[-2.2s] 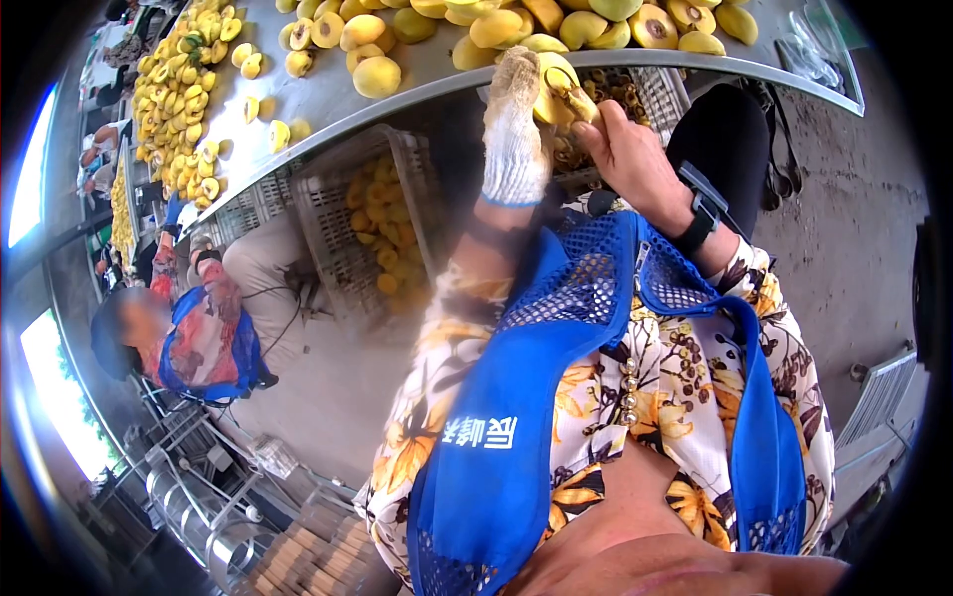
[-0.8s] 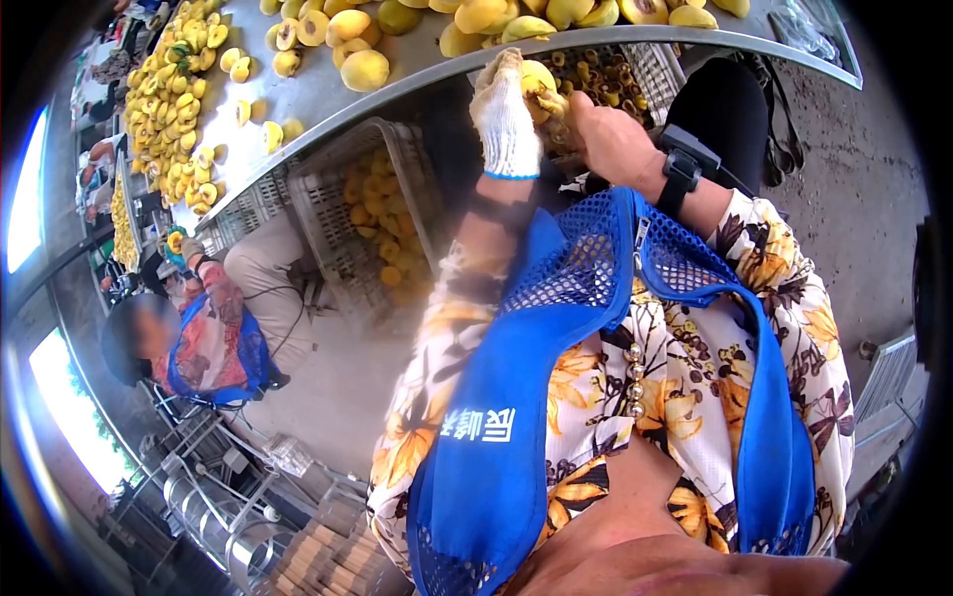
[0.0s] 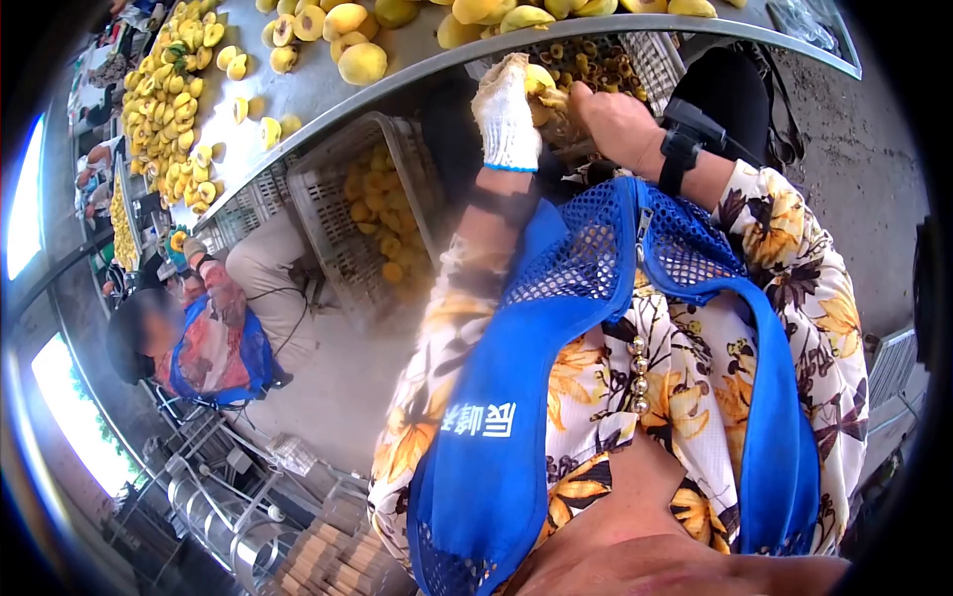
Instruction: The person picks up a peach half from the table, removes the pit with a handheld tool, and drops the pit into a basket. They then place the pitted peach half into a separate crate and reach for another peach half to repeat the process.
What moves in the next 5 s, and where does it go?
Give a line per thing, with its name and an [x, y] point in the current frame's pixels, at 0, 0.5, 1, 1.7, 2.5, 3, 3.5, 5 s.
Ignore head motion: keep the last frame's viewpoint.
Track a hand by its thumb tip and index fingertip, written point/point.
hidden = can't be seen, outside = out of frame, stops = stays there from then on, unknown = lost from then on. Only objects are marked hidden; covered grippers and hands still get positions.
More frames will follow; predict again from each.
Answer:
wooden-handled pitting knife: [554, 98] [551, 119] [552, 101] [543, 95] [546, 116] [540, 109] [536, 118] [520, 122]
yellow peach half: [538, 91] [542, 95] [531, 82] [516, 75] [529, 92] [506, 94] [523, 88] [489, 96]
left hand: [525, 63]/[526, 61] [539, 69]/[535, 65] [512, 51]/[519, 50] [478, 50]/[497, 49] [504, 68]/[518, 66] [478, 70]/[493, 68] [480, 68]/[509, 73] [449, 69]/[464, 77]
right hand: [588, 115]/[587, 101] [566, 146]/[568, 140] [551, 134]/[560, 131] [549, 122]/[554, 115] [558, 145]/[567, 132] [537, 133]/[550, 123] [549, 151]/[551, 148] [527, 144]/[523, 127]

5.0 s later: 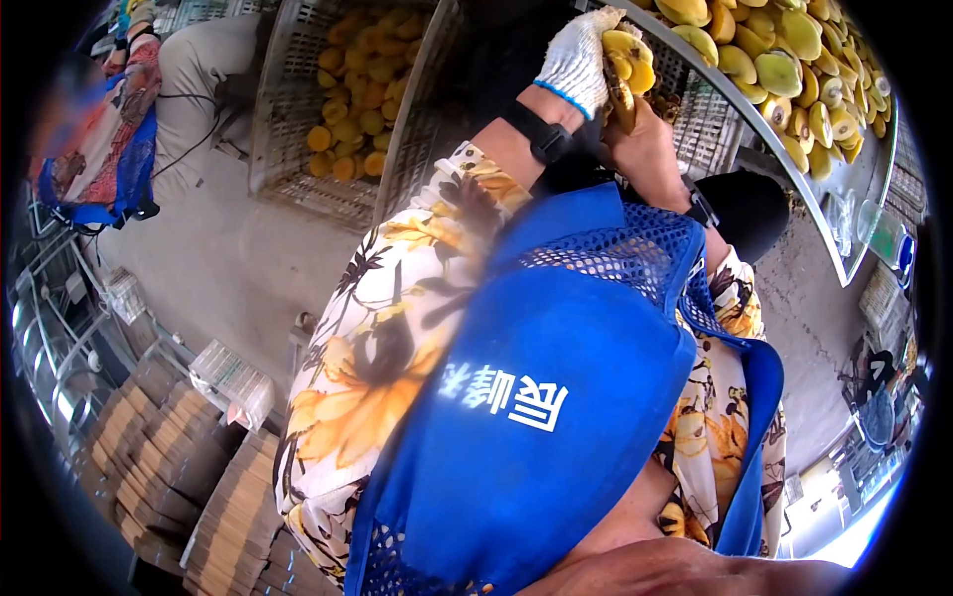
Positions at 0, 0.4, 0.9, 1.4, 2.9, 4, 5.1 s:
wooden-handled pitting knife: [622, 101] [627, 102] [648, 119] [692, 126] [734, 138] [715, 136] [762, 187]
yellow peach half: [628, 63] [638, 71] [664, 86] [622, 32] [659, 106] [692, 123] [746, 135]
left hand: [620, 13]/[626, 31] [622, 18]/[637, 34] [657, 38]/[671, 55] outside/[634, 9] [682, 46]/[684, 64] [706, 109]/[704, 105] [763, 140]/[756, 118]
right hand: [615, 123]/[616, 106] [606, 124]/[610, 114] [619, 136]/[619, 134] [661, 138]/[660, 132] [703, 140]/[699, 136] [698, 142]/[710, 136] [735, 154]/[751, 142]

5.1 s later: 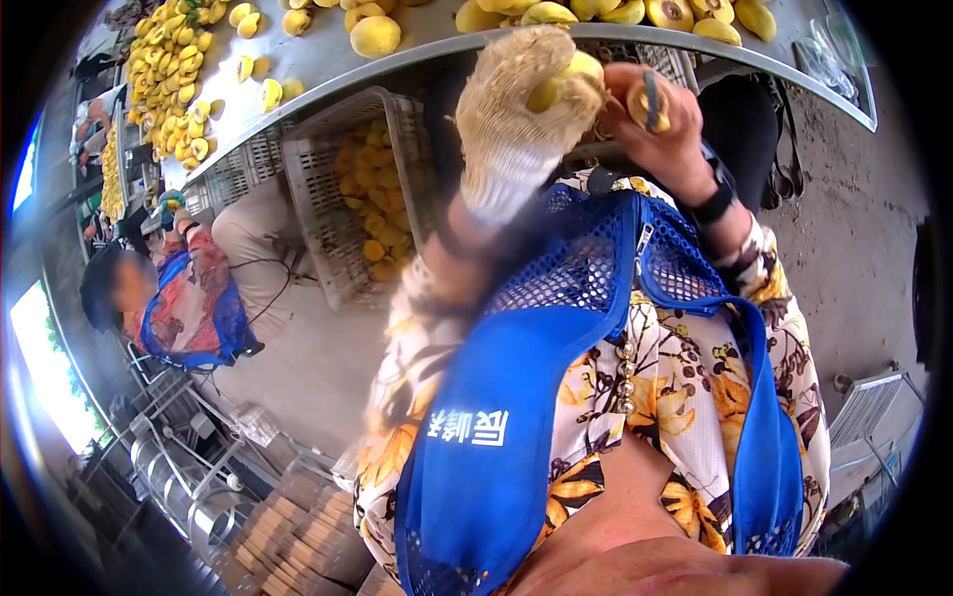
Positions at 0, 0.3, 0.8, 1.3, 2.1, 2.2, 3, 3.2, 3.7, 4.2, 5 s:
wooden-handled pitting knife: [649, 104] [615, 35] [588, 61] [585, 57] [595, 83] [617, 71] [571, 73] [571, 71] [570, 99] [555, 116] [561, 129]
yellow peach half: [566, 82] [548, 44] [549, 62] [564, 46] hidden hidden hidden hidden hidden hidden hidden
yellow peach half: hidden hidden hidden hidden outside outside [539, 43] [542, 39] [554, 56] [528, 71] [558, 77]
left hand: [581, 71]/[565, 56] [536, 46]/[537, 18] [526, 37]/[537, 27] [557, 49]/[551, 31] outside outside [525, 36]/[523, 32] [560, 38]/[551, 36] [540, 26]/[544, 22] [499, 35]/[531, 36] [539, 48]/[543, 40]
right hand: [600, 98]/[598, 75] [580, 59]/[576, 40] [576, 80]/[574, 50] [557, 79]/[557, 71] [589, 104]/[592, 74] [598, 88]/[607, 52] [571, 110]/[591, 94] [574, 110]/[594, 94] [578, 134]/[581, 112] [550, 152]/[546, 139] [559, 172]/[554, 160]

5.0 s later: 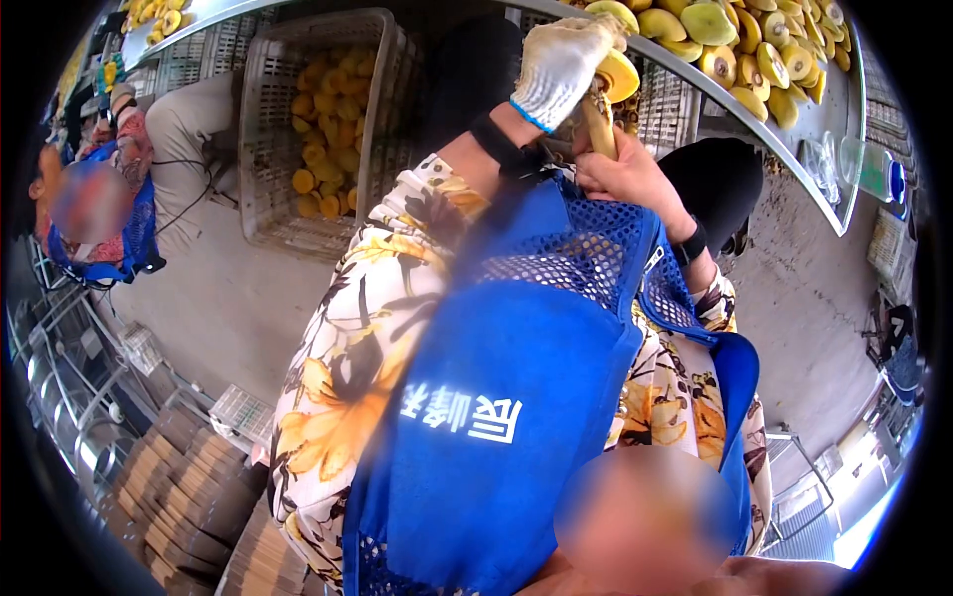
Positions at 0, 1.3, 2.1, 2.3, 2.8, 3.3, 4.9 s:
wooden-handled pitting knife: [599, 122] [658, 118] [689, 131] [692, 115] [655, 149] hidden [690, 29]
left hand: [613, 42]/[617, 37] [656, 61]/[655, 46] [661, 71]/[637, 20] [567, 162]/[548, 127] outside unknown
right hand: [580, 160]/[578, 147] [664, 150]/[661, 142] [674, 142]/[686, 144] [668, 143]/[676, 145] [642, 169]/[641, 164] [641, 150]/[655, 151] [659, 31]/[674, 17]

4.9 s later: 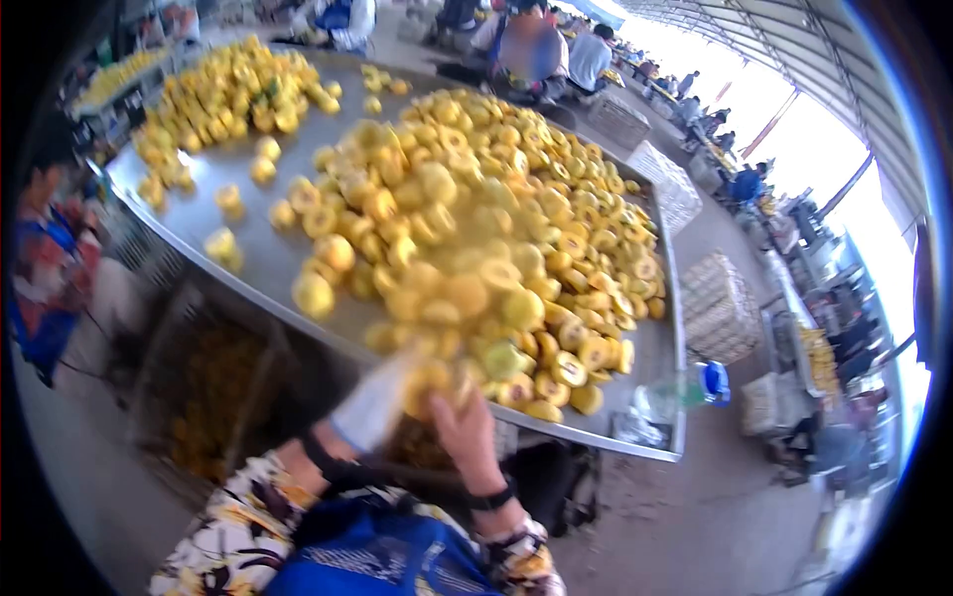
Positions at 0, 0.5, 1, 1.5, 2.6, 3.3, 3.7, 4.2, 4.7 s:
wooden-handled pitting knife: [462, 384] [492, 359] [518, 337] [535, 330] [474, 385] [426, 416] [453, 428] [451, 429] [426, 435]
yellow peach half: [427, 387] [440, 394] hidden hidden [446, 373] [418, 388] [403, 398] [410, 399] [423, 404]
left hand: [421, 367]/[441, 357] [440, 404]/[463, 394] [465, 337]/[469, 337] [486, 426]/[482, 414] [432, 373]/[428, 349] [399, 357]/[416, 361] [409, 358]/[430, 373] [401, 363]/[417, 369] [419, 388]/[427, 374]
right hand: [436, 393]/[454, 376] [466, 386]/[463, 388] [484, 337]/[490, 331] [498, 326]/[504, 320] [439, 395]/[444, 378] [417, 441]/[431, 429] [437, 444]/[432, 446] [438, 444]/[453, 440] [413, 460]/[428, 455]

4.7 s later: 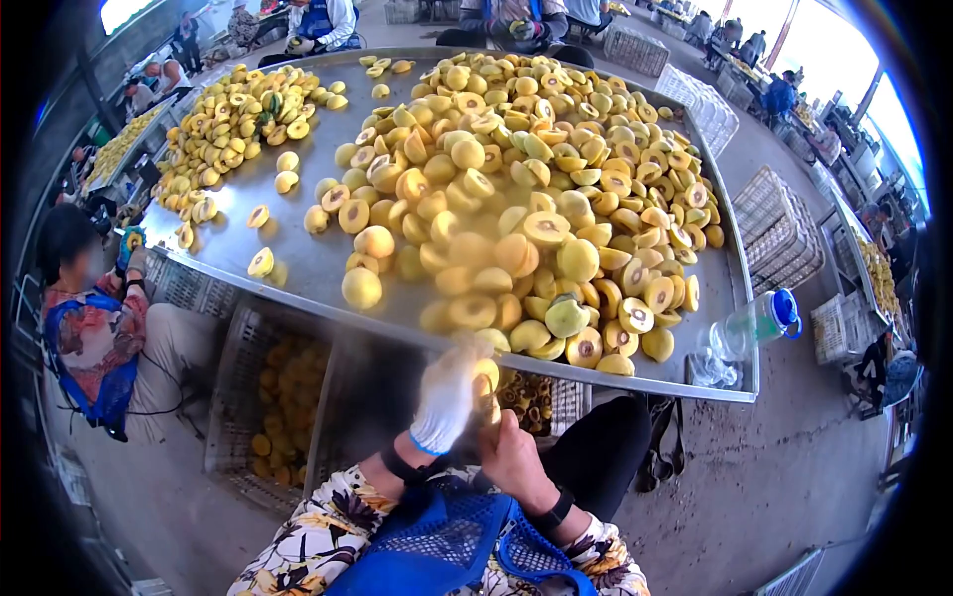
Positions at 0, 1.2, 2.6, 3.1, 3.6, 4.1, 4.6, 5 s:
wooden-handled pitting knife: [491, 410] [490, 403] [487, 418] [499, 409] [498, 415] [489, 416] [548, 356] [577, 364]
yellow peach half: hidden hidden hidden hidden hidden [482, 315] [501, 340] [531, 351]
left hand: [477, 363]/[484, 347] [482, 322]/[499, 349] [501, 348]/[510, 355] [492, 346]/[484, 338] [370, 319]/[357, 323] [494, 314]/[478, 313] [501, 370]/[499, 324] [509, 373]/[500, 320]
right hand: [481, 437]/[497, 430] [485, 433]/[499, 422] [469, 441]/[473, 433] [481, 449]/[480, 440] [489, 439]/[493, 432] [479, 433]/[486, 435] [530, 365]/[528, 358] [544, 366]/[540, 349]

